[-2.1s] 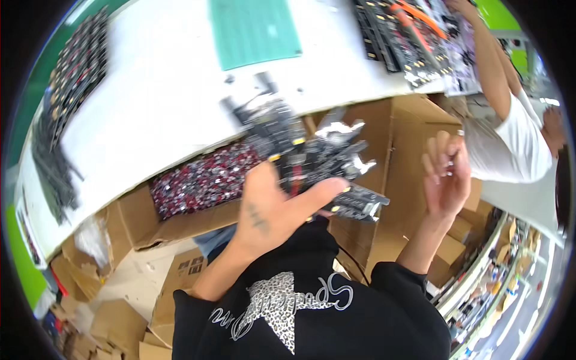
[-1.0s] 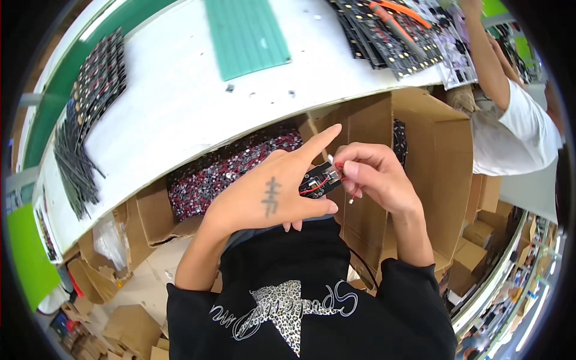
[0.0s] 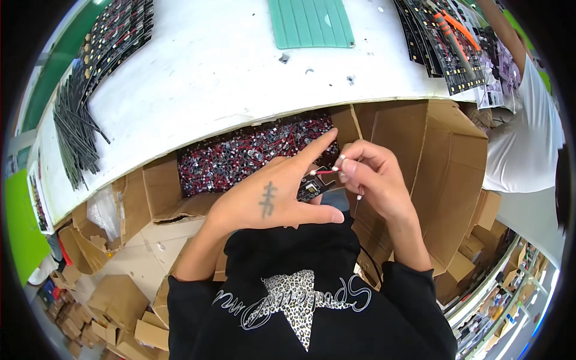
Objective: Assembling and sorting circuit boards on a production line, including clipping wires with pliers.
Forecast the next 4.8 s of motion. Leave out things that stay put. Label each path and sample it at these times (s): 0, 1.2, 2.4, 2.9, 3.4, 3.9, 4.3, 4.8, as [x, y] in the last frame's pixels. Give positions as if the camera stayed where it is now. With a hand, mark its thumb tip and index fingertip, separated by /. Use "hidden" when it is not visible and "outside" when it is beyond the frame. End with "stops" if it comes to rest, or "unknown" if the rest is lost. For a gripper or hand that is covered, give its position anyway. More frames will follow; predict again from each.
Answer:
cardboard box of red and silver parts: [248, 157] [279, 163] [205, 197] [230, 173] [210, 171] [205, 159] [159, 153] [159, 153]
left hand: [335, 221]/[334, 140] [278, 208]/[265, 179] [178, 174]/[172, 183] [178, 221]/[176, 225] [201, 224]/[206, 224] [224, 175]/[229, 172] [210, 181]/[214, 178] [283, 121]/[279, 110]
right hand: [346, 164]/[341, 165] [462, 195]/[468, 187] [356, 123]/[361, 116] [360, 117]/[350, 119] [357, 117]/[350, 117] [359, 146]/[359, 141] [354, 88]/[350, 83] [341, 51]/[350, 19]

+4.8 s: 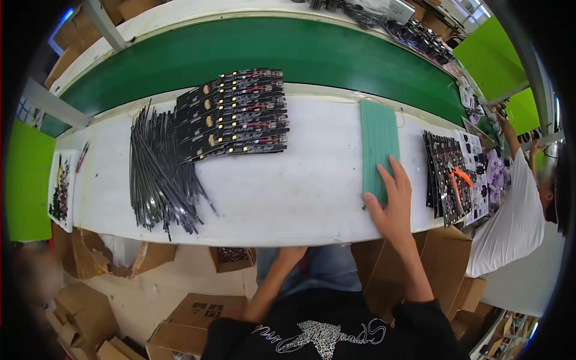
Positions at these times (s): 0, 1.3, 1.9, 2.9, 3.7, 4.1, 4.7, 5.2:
black circuit board panel: [253, 111] [253, 111] [253, 111] [251, 85] [320, 143] [317, 165] [317, 163] [326, 171]
left hand: [305, 233]/[303, 222] [276, 247]/[278, 231] [311, 265]/[309, 256] [264, 179]/[225, 142] [323, 158]/[319, 142] [324, 182]/[321, 169] [330, 177]/[328, 179] [318, 189]/[318, 189]
right hand: [369, 197]/[382, 169] [359, 199]/[369, 179] [353, 170]/[359, 151] [276, 71]/[283, 63] [363, 179]/[359, 160] [342, 191]/[339, 184] [339, 189]/[337, 175] [346, 195]/[343, 183]

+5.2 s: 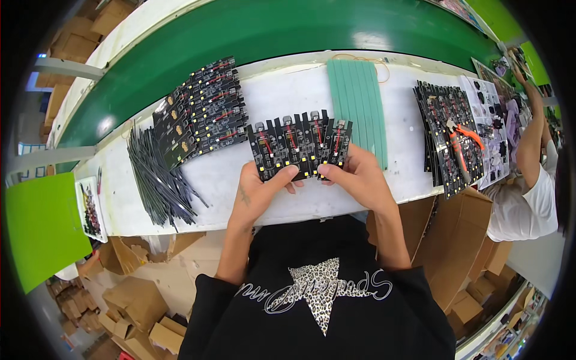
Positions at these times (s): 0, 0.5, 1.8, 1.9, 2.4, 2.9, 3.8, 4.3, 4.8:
black circuit board panel: [299, 147] [311, 133] [317, 131] [326, 115] [309, 103] stops
black circuit board panel: [173, 128] [173, 128] [173, 128] [173, 128] [173, 128] [166, 133] [296, 157] [314, 155] [305, 160]
left hand: [292, 167]/[295, 165] [297, 151]/[300, 157] [305, 147]/[297, 154] [304, 139]/[296, 143] [179, 135]/[155, 117] [155, 123]/[141, 98] [283, 203]/[258, 176] [316, 187]/[313, 169] [325, 177]/[320, 177]
right hand: [323, 168]/[321, 154] [333, 149]/[335, 142] [318, 143]/[327, 136] [325, 132]/[336, 127] [341, 133]/[354, 107] [367, 179]/[380, 158] [326, 178]/[315, 160] [357, 168]/[344, 156] [340, 179]/[344, 171]

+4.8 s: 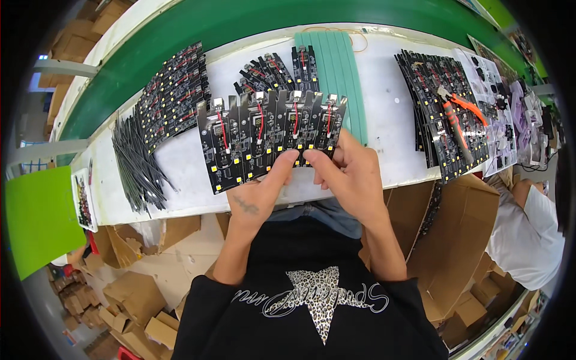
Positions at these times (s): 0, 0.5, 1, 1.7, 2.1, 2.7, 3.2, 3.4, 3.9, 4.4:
black circuit board panel: [270, 137] [245, 113] [220, 46] [249, 54] [235, 47] [274, 48] [289, 72] [282, 90] stops
black circuit board panel: [186, 83] [186, 83] [186, 83] [186, 83] [186, 83] [186, 83] [186, 83] [186, 83] [192, 90] [174, 95]
left hand: [291, 155]/[286, 155] [267, 129]/[269, 134] [252, 59]/[259, 72] [246, 73]/[245, 80] [237, 59]/[239, 77] [252, 74]/[255, 75] [272, 102]/[253, 112] [206, 101]/[187, 80] [184, 88]/[171, 51] [154, 84]/[152, 78]
right hand: [309, 156]/[316, 148] [294, 125]/[298, 121] [256, 53]/[257, 45] [268, 68]/[273, 53] [273, 69]/[274, 52] [274, 73]/[275, 66] [308, 86]/[312, 64] [345, 42]/[346, 40] [309, 53]/[313, 52] [303, 55]/[305, 56]

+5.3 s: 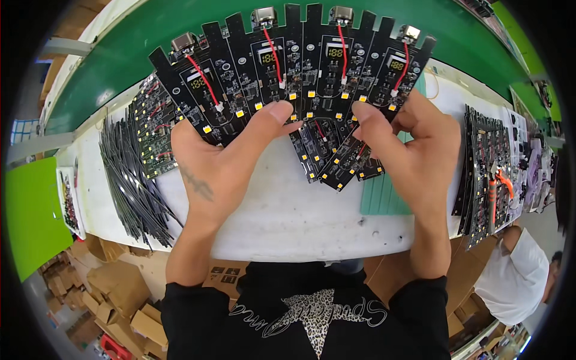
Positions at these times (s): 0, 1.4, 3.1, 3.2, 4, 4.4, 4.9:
black circuit board panel: [292, 74] [327, 90] [353, 118] [349, 118] [341, 170] stops
black circuit board panel: [151, 130] [151, 130] [151, 130] [151, 130] [145, 142] [137, 145] [291, 85]
left hand: [278, 102]/[276, 83] [318, 124]/[312, 113] [333, 163]/[309, 118] [328, 161]/[300, 102] [139, 135]/[124, 103] [91, 139]/[83, 120] [177, 80]/[195, 58]
right hand: [359, 111]/[365, 105] [343, 120]/[349, 110] [388, 109]/[399, 135] [406, 98]/[418, 131] [436, 78]/[431, 118] [396, 113]/[391, 129] [349, 145]/[381, 151]

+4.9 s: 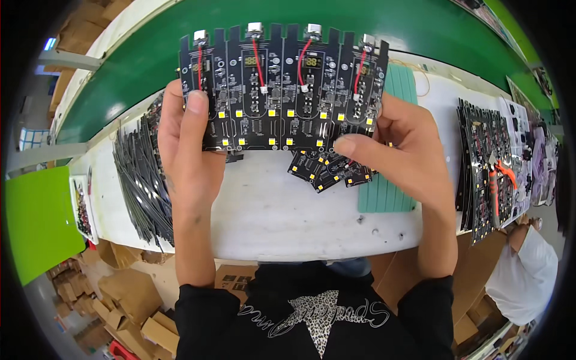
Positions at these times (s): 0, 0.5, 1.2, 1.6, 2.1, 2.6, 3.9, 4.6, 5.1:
black circuit board panel: [282, 90] [285, 102] [287, 109] [305, 132] [308, 142] [325, 118] [326, 183] stops
black circuit board panel: [203, 99] [203, 99] [203, 99] [203, 99] [203, 99] [203, 99] [174, 116] [296, 110] [282, 115]
left hand: [185, 90]/[200, 71] [256, 139]/[237, 120] [297, 152]/[293, 133] [308, 150]/[307, 143] [312, 170]/[319, 163] [318, 160]/[301, 161] [131, 96]/[133, 62] [284, 157]/[294, 119] [289, 148]/[305, 129]
right hand: [342, 143]/[374, 148] [329, 131]/[369, 130] [362, 132]/[381, 139] [327, 145]/[363, 159] [329, 184]/[337, 168] [336, 144]/[360, 146] [385, 117]/[393, 131] [356, 145]/[352, 124] [349, 155]/[348, 131]

